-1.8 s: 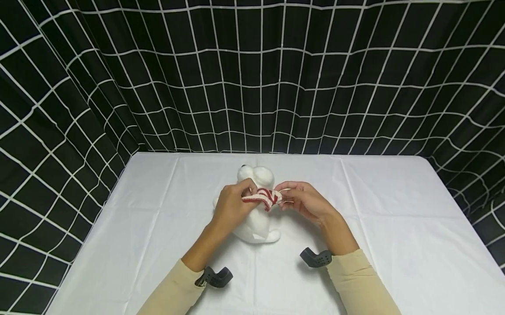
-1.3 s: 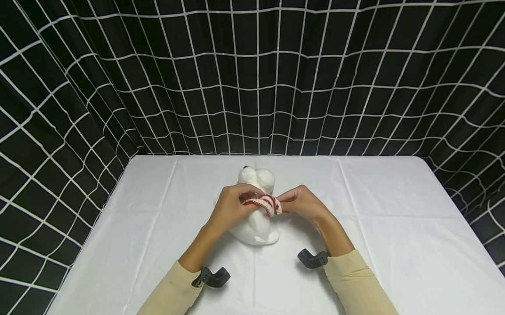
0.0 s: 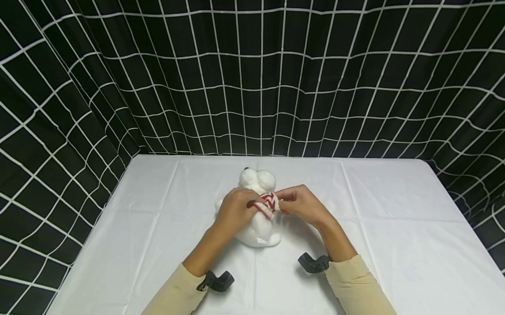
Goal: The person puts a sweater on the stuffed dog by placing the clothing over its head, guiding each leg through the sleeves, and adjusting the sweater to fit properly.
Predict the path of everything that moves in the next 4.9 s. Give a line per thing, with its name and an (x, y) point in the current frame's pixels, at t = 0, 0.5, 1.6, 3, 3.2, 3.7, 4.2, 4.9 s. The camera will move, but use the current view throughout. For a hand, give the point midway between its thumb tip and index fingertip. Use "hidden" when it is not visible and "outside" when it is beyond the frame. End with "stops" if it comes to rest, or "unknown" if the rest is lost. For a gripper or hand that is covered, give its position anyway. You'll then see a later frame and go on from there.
red and white striped sweater: (267, 204) (268, 206) (267, 205) (268, 199) (269, 196) (255, 194) (251, 195) (242, 211)
left hand: (271, 200) (271, 202) (270, 209) (259, 192) (260, 191) (259, 192) (254, 189) (270, 192)
right hand: (280, 198) (285, 200) (285, 199) (298, 182) (275, 191) (265, 203) (257, 208) (275, 200)

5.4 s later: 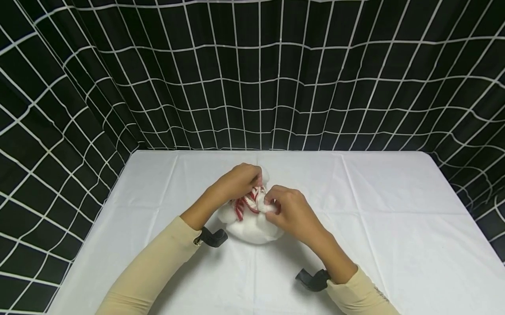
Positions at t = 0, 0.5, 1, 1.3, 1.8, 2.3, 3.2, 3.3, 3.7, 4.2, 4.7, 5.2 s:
white stuffed dog: (253, 213) (255, 209) (261, 205) (262, 205) (264, 202) (265, 195) (263, 196) (263, 196) (262, 195) (262, 195) (264, 196) (265, 199)
red and white striped sweater: (249, 201) (252, 195) (260, 190) (260, 190) (259, 188) (263, 182) (262, 193) (260, 195) (260, 191) (259, 190) (264, 194) (264, 188)
left hand: (269, 182) (268, 178) (251, 178) (252, 205) (257, 207) (267, 203) (244, 192) (243, 195) (251, 185) (262, 174) (279, 179) (269, 168)
right hand: (279, 203) (284, 200) (297, 194) (296, 194) (293, 200) (289, 203) (312, 206) (314, 206) (302, 203) (291, 188) (293, 193) (299, 194)

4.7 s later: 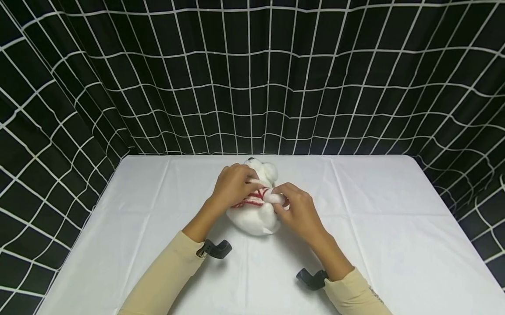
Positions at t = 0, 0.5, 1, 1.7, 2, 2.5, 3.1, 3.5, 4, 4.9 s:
white stuffed dog: (255, 199) (256, 202) (268, 200) (263, 200) (265, 202) (273, 203) (265, 203) (259, 202) (263, 201) (256, 186)
red and white striped sweater: (255, 197) (255, 192) (274, 190) (265, 187) (265, 185) (278, 191) (267, 192) (259, 201) (266, 196) (263, 209)
left hand: (269, 182) (260, 172) (260, 186) (262, 179) (258, 189) (258, 201) (257, 204) (241, 206) (255, 189) (259, 184)
right hand: (284, 196) (290, 197) (301, 191) (271, 201) (276, 192) (310, 185) (295, 216) (302, 216) (291, 193) (279, 189)

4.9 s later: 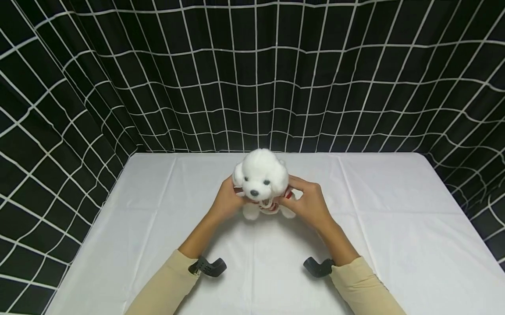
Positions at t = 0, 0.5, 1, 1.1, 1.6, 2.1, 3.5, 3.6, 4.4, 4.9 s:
white stuffed dog: (262, 184) (268, 198) (267, 202) stops
left hand: (265, 182) (271, 194) (269, 189) (268, 188) (269, 191) (268, 196) (275, 232) (267, 231) (265, 187) (264, 189)
right hand: (286, 186) (291, 188) (290, 192) (290, 191) (289, 187) (280, 189) (279, 195) (282, 192) (291, 189) (294, 189)

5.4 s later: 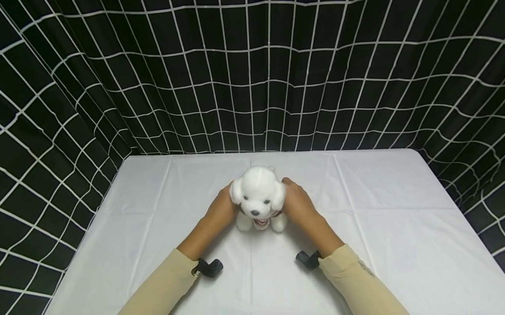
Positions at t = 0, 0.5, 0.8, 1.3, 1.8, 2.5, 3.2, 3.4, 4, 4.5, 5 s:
white stuffed dog: (259, 196) (259, 194) (260, 194) (258, 198) (259, 205) (260, 206) (259, 207) (259, 207) (265, 208) (260, 208) (261, 210)
red and white striped sweater: (262, 221) (263, 214) (265, 216) (283, 205) (271, 181) (274, 185) (268, 183) (267, 183) (262, 182) (255, 184) (251, 187)
left hand: (258, 189) (253, 192) (256, 194) (248, 198) (266, 185) (255, 189) (245, 197) (255, 205) (261, 209) (250, 199) (250, 197)
right hand: (284, 192) (286, 195) (288, 193) (293, 193) (285, 174) (291, 187) (297, 190) (294, 201) (284, 209) (275, 198) (273, 199)

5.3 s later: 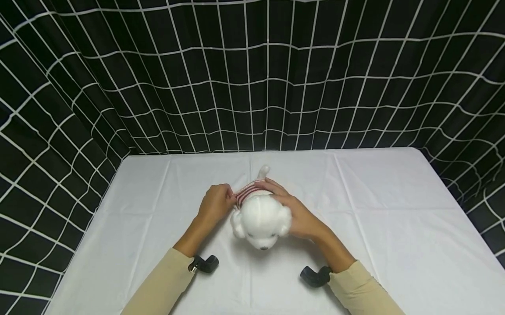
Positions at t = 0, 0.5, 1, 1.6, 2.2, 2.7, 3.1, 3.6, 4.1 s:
white stuffed dog: (261, 214) (262, 208) (263, 204) (264, 210) (262, 212) (262, 208) (264, 210) stops
red and white striped sweater: (248, 191) (256, 182) (259, 184) stops
left hand: (247, 195) (262, 181) (262, 179) (253, 193) (254, 191) (257, 197) (253, 198) (259, 211) (261, 213)
right hand: (271, 208) (281, 187) (290, 193) (299, 202) (292, 194) (290, 200) (293, 196) (287, 209) (286, 201)

